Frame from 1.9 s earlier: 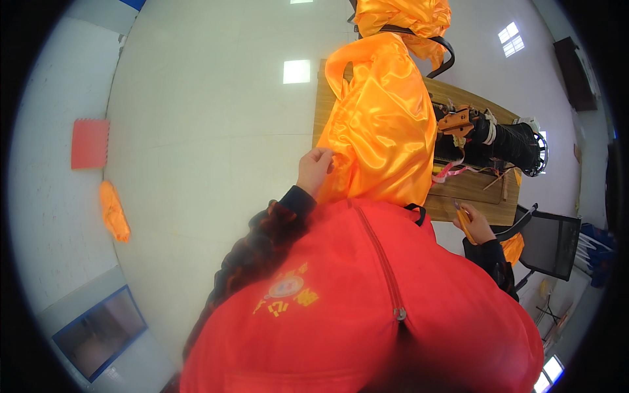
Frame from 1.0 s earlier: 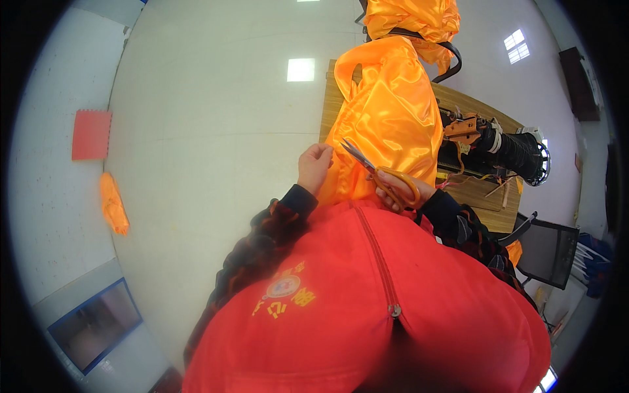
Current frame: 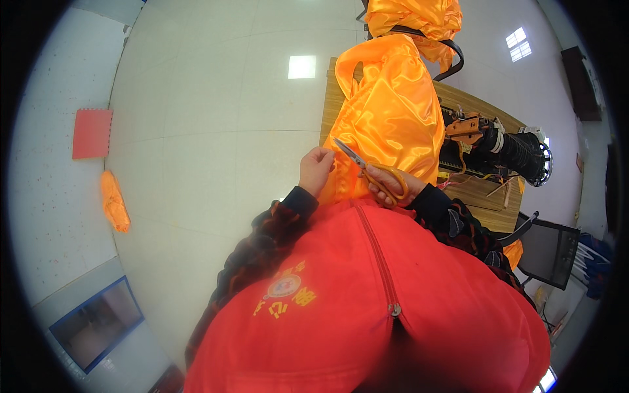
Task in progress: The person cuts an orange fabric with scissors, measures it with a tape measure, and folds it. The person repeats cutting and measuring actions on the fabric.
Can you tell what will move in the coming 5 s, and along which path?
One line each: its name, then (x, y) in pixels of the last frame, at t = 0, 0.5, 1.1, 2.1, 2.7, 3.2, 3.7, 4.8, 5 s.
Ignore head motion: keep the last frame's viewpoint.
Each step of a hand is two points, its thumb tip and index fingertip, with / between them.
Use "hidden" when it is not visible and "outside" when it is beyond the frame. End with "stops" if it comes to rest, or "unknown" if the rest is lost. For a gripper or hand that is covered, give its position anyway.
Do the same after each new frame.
yellow-handled scissors: (369, 170) (368, 170) (374, 167) (370, 166) (362, 163) (360, 163) (371, 157) (401, 156) (401, 156)
left hand: (333, 152)/(334, 157) (331, 153)/(331, 157) (341, 125)/(329, 127) (326, 127)/(326, 132) (327, 131)/(328, 136) (327, 135)/(328, 140) (331, 144)/(327, 150) (362, 172)/(357, 174) (365, 169)/(359, 168)
right hand: (371, 164)/(365, 178) (371, 165)/(365, 179) (378, 161)/(368, 176) (374, 157)/(362, 174) (365, 156)/(355, 172) (363, 154)/(356, 171) (374, 153)/(363, 167) (405, 150)/(391, 161) (405, 150)/(390, 162)

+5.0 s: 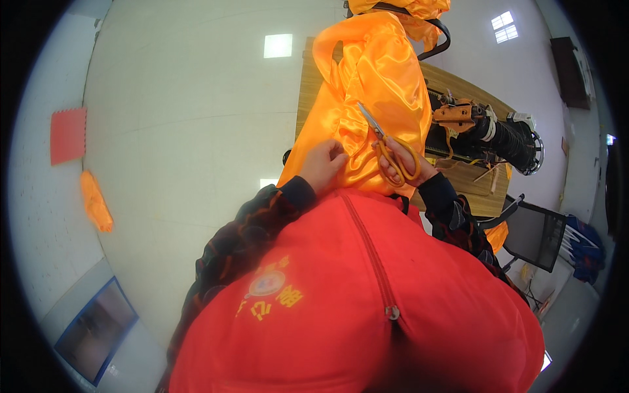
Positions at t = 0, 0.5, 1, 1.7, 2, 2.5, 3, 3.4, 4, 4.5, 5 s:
yellow-handled scissors: (385, 142) (384, 143) (384, 143) (387, 145) (395, 145) (389, 132) (405, 134) (413, 138) (449, 208) (452, 190) (455, 182)
left hand: (347, 156)/(340, 155) (362, 152)/(355, 147) (314, 150)/(311, 152) (310, 137)/(306, 142) (345, 163)/(336, 154) (360, 178)/(346, 175) (345, 160)/(340, 158) (307, 146)/(300, 139) (310, 148)/(303, 139) (315, 144)/(302, 127) (323, 68)/(305, 65)
right hand: (390, 136)/(374, 148) (388, 136)/(374, 149) (388, 137)/(372, 149) (392, 139)/(375, 151) (401, 142)/(382, 147) (373, 143)/(379, 129) (390, 146)/(393, 130) (399, 149)/(402, 135) (438, 210)/(453, 206) (443, 193)/(460, 188) (452, 178)/(456, 182)

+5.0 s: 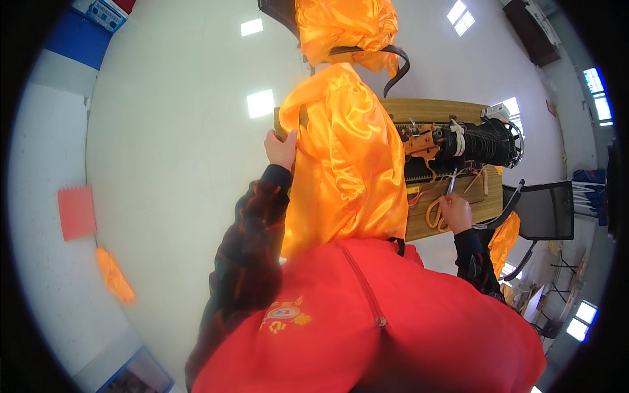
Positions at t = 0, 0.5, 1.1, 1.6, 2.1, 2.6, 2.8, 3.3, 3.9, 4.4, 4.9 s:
orange satin garment: (347, 160) (345, 159) (345, 159) (345, 159) (346, 159) (351, 160) (342, 164) (324, 221) (328, 315) (305, 342) (299, 296)
left hand: (296, 133)/(280, 133) (273, 122)/(263, 119) (272, 118)/(273, 122) (235, 141)/(228, 140) (313, 103)/(293, 103) (321, 91)/(323, 91) (310, 93)/(320, 91) (281, 261)/(315, 242) (291, 391)/(356, 382) outside (232, 329)/(274, 327)
right hand: (441, 198)/(446, 200) (427, 202)/(431, 198) (442, 215)/(455, 201) (441, 215)/(456, 203) (448, 215)/(463, 202) (431, 191)/(437, 176) (407, 171)/(416, 151) (344, 217)/(336, 186) (334, 349)/(309, 317) (309, 303)/(304, 272) (343, 355)/(365, 350)

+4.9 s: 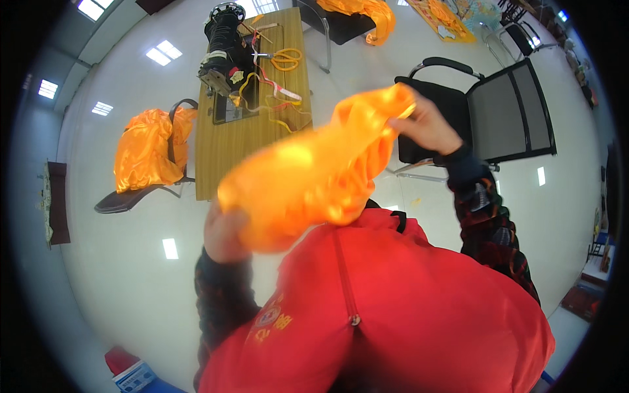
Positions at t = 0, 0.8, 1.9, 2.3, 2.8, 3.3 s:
orange satin garment: (319, 172) (395, 160) (372, 102) (415, 178) (498, 154) (517, 102)
left hand: (246, 205)/(269, 170) (434, 129)/(430, 109) unknown
right hand: (387, 119)/(380, 97) (456, 137)/(430, 124) (433, 176)/(410, 159) (469, 225)/(454, 208) (560, 155)/(547, 129) (550, 76)/(543, 73)

